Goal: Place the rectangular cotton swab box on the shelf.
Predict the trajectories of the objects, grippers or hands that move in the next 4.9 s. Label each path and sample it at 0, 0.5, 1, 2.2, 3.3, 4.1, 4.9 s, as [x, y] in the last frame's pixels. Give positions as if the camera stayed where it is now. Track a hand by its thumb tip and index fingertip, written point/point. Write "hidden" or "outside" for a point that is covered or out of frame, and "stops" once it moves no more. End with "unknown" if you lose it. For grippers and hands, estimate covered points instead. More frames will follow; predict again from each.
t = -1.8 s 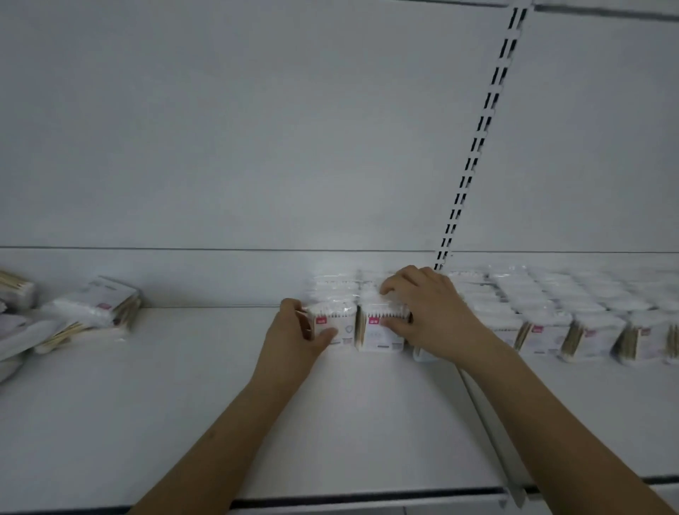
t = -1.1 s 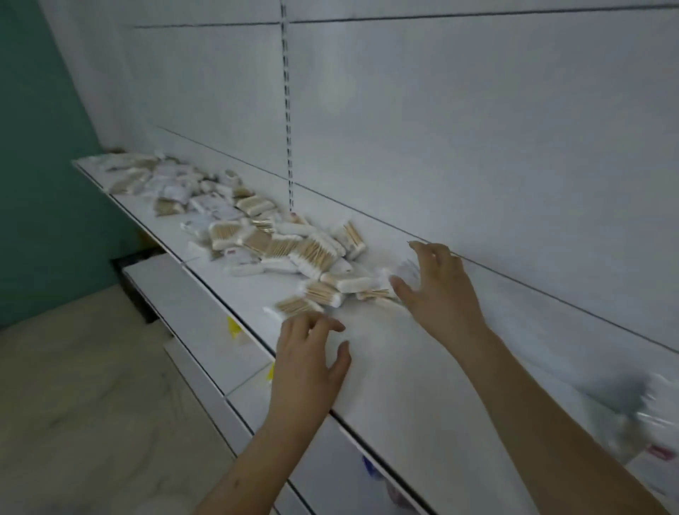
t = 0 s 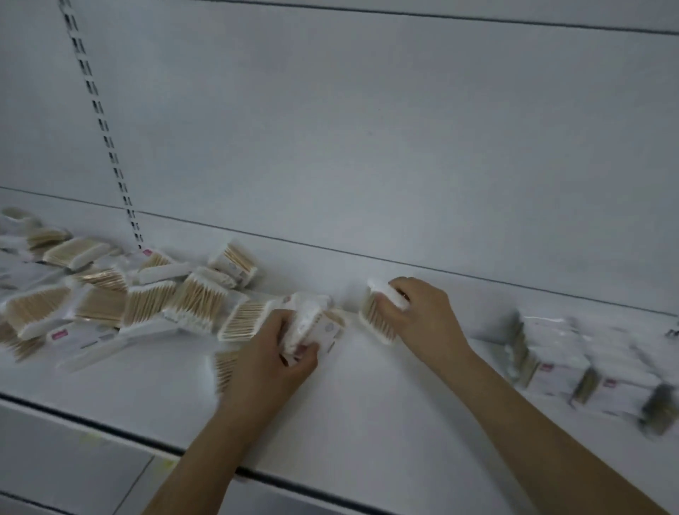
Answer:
cotton swab pack: [311, 327] [463, 345] [575, 389] [563, 396] stops
cotton swab pack: [382, 311] [601, 323] [648, 413] hidden [635, 407] stops
cotton swab pack: [225, 372] [225, 372] hidden [251, 362] [288, 320] [445, 312] [425, 318]
cotton swab pack: hidden hidden hidden [310, 311] [353, 282] [497, 319] [481, 340]
left hand: [316, 345]/[307, 334] [461, 356]/[465, 345] [573, 393]/[568, 372] [300, 382]/[262, 348] [276, 318]/[276, 311] [438, 310]/[444, 291] [417, 318]/[428, 300]
right hand: [377, 293]/[385, 303] [607, 333]/[597, 299] [633, 403]/[632, 373] [302, 325]/[314, 278] [364, 266]/[367, 262] [511, 316]/[505, 300] [477, 346]/[473, 335]

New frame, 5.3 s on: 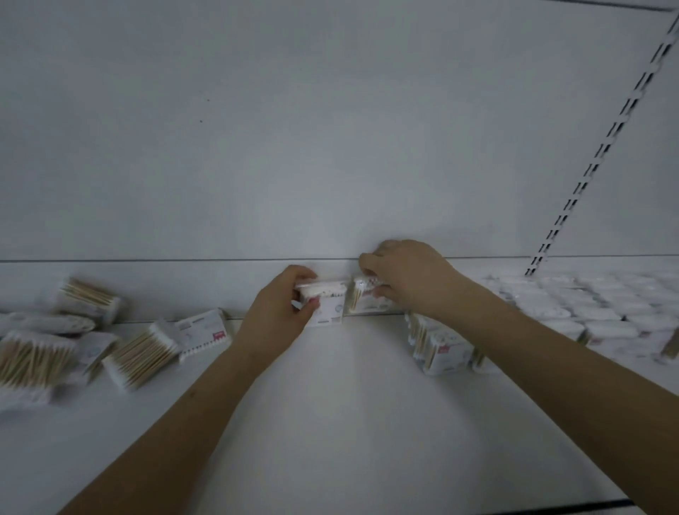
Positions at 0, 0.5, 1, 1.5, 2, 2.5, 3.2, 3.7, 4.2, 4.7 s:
cotton swab pack: [324, 302] [340, 303] [338, 298] [338, 298] [338, 298] [338, 298] [338, 298] [338, 298] hidden hidden
cotton swab pack: [371, 296] [385, 304] [381, 301] [381, 301] [381, 301] [381, 301] [381, 301] [381, 301] hidden hidden
cotton swab pack: [141, 356] [141, 356] [141, 356] [123, 342] [129, 358] [198, 343] [330, 314] [342, 315] stops
cotton swab pack: [202, 333] [202, 333] [202, 333] [193, 329] [207, 319] [280, 332] [380, 319] [389, 319] [370, 320] [370, 320]
cotton swab pack: [32, 366] [32, 366] [32, 366] [32, 366] [32, 366] [32, 366] [32, 366] [32, 366] [32, 366] outside
cotton swab pack: [89, 356] [89, 356] [89, 356] [89, 356] [89, 356] [89, 356] [89, 356] [89, 356] [89, 356] [53, 356]
left hand: [315, 299]/[315, 279] [337, 308]/[320, 278] [175, 391]/[172, 363] [122, 360]/[111, 356] [124, 356]/[120, 342] [200, 341]/[194, 329] [326, 314]/[316, 294] [335, 318]/[314, 296] [80, 416]/[70, 393] outside
right hand: [376, 291]/[371, 271] [385, 283]/[384, 269] [196, 314]/[199, 279] [198, 339]/[198, 318] [215, 327]/[216, 304] [274, 311]/[265, 296] [389, 299]/[386, 282] [389, 283]/[386, 279] [109, 286]/[113, 242] [34, 371]/[38, 336]

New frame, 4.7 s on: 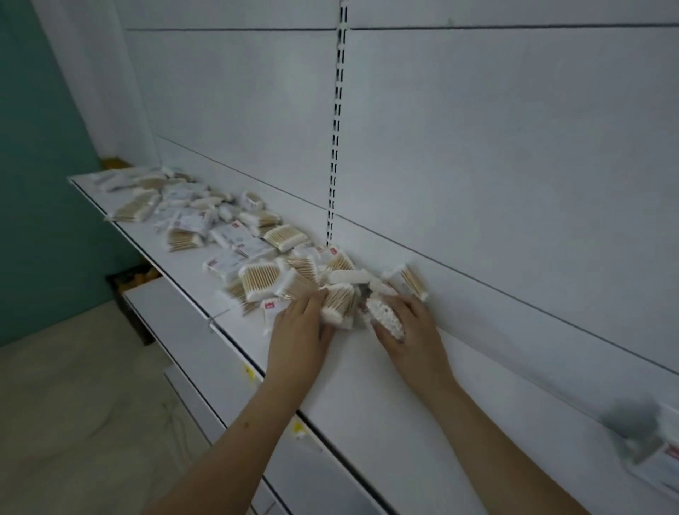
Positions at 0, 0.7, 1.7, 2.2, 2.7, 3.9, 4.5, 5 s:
cotton swab pack: [338, 304] [417, 330] outside outside outside outside outside hidden
cotton swab pack: [384, 315] [505, 321] outside outside hidden hidden hidden hidden
cotton swab pack: [275, 311] [275, 311] [275, 311] [275, 311] [286, 319] [427, 357] [661, 484] [665, 494]
cotton swab pack: hidden hidden [392, 324] [392, 324] [383, 327] [552, 417] outside outside
left hand: [329, 326]/[326, 292] [415, 335]/[407, 327] outside/[641, 432] [351, 348]/[347, 332] [296, 336]/[279, 310] [443, 357]/[442, 334] [678, 502]/outside [631, 477]/[614, 413]
right hand: [375, 320]/[382, 297] [509, 321]/[522, 299] outside [463, 323]/[492, 285] [373, 347]/[397, 317] [556, 413]/[555, 393] outside outside

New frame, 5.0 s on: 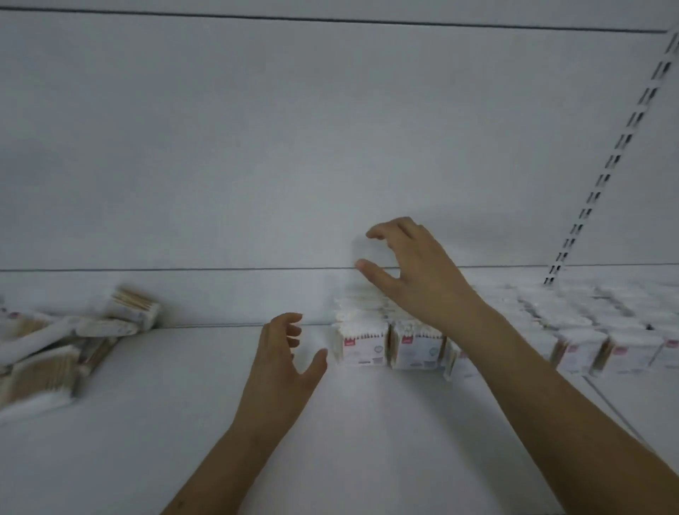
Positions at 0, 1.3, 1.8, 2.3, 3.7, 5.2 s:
cotton swab pack: hidden [35, 373] [106, 371] [331, 350] [348, 364] [348, 364]
cotton swab pack: [131, 308] [106, 326] [208, 287] [404, 319] hidden [425, 355]
cotton swab pack: hidden outside outside outside outside [57, 387]
cotton swab pack: hidden [37, 360] [37, 360] [37, 360] [37, 360] [183, 325]
left hand: [325, 352]/[303, 317] [47, 385]/[17, 381] [116, 387]/[100, 365] [334, 359]/[324, 340] [91, 457]/[80, 438] [64, 387]/[67, 353]
right hand: [359, 261]/[367, 236] [106, 345]/[120, 324] [186, 302]/[183, 287] [410, 301]/[410, 298] [62, 306]/[76, 260] [191, 330]/[202, 304]

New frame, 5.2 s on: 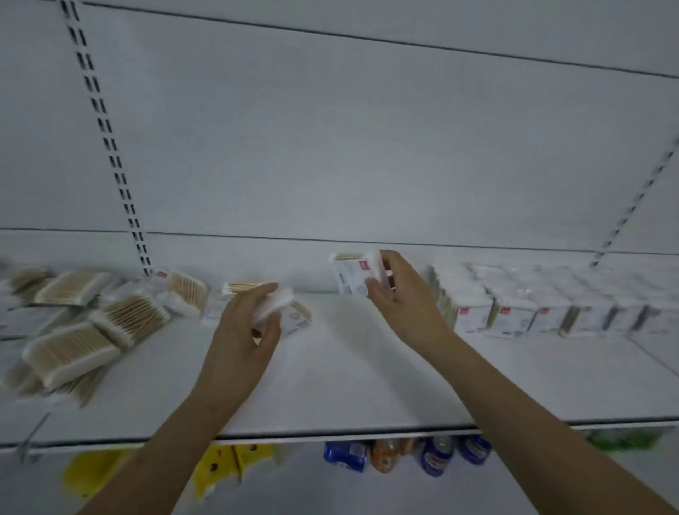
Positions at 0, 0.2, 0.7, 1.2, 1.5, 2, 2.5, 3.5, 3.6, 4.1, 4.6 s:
cotton swab pack: [278, 311] [342, 292] [373, 276] [373, 280] [379, 278] [377, 279] [377, 279] [377, 279] [377, 279] [377, 279] hidden
cotton swab pack: [359, 273] [409, 255] [412, 281] [413, 281] [414, 280] [413, 280] [412, 280] hidden hidden hidden hidden
cotton swab pack: [219, 309] [219, 309] [219, 309] [219, 309] [219, 309] [215, 307] [210, 306] [261, 298] [300, 293] [359, 287] [376, 283]
cotton swab pack: [244, 288] [244, 288] [244, 288] [244, 288] [244, 288] [244, 288] [249, 292] [331, 275] [369, 268] [411, 288] [416, 290]
left hand: [275, 314]/[277, 288] [340, 289]/[344, 274] [361, 275]/[358, 254] [359, 281]/[351, 269] [366, 282]/[358, 277] [288, 292]/[277, 280] [236, 308]/[196, 296] [259, 297]/[238, 281] [300, 294]/[288, 278] [360, 294]/[348, 270] [370, 293]/[352, 276]
right hand: [368, 276]/[370, 259] [417, 256]/[419, 245] [418, 262]/[416, 261] [419, 270]/[420, 269] [421, 268]/[421, 266] [357, 218]/[362, 202] [265, 306]/[265, 294] [339, 270]/[336, 249] [374, 263]/[366, 239] [419, 273]/[418, 268] [404, 241]/[404, 236]

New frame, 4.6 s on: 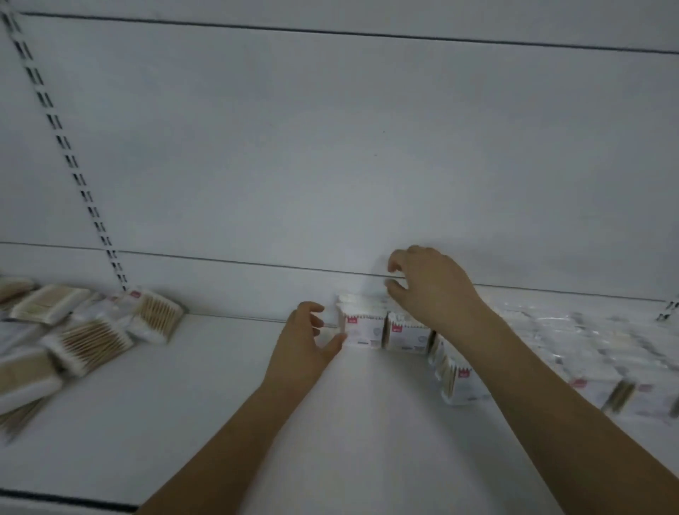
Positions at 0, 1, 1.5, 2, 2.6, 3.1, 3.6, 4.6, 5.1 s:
cotton swab pack: [23, 379] [52, 383] [82, 369] [244, 349] [349, 338] [361, 337] stops
cotton swab pack: [155, 315] [157, 315] [203, 303] [335, 299] [399, 340] [405, 341] stops
cotton swab pack: [0, 421] [0, 421] [0, 421] [0, 421] [0, 421] [0, 421] [26, 403] [28, 358] [150, 345]
cotton swab pack: [87, 344] [87, 344] [87, 344] [87, 344] [87, 344] [87, 344] [97, 346] [144, 350] [249, 376]
left hand: [345, 335]/[327, 313] [16, 419]/outside [59, 399]/[43, 377] [237, 347]/[234, 330] [340, 346]/[330, 320] [319, 344]/[300, 314] [32, 423]/outside outside [129, 352]/[135, 332]
right hand: [387, 277]/[391, 269] [147, 335]/[145, 315] [195, 295]/[196, 286] [332, 290]/[329, 282] [419, 333]/[417, 319] [332, 248]/[341, 217] [68, 344]/[99, 287] [126, 354]/[115, 338] [256, 395]/[230, 364]

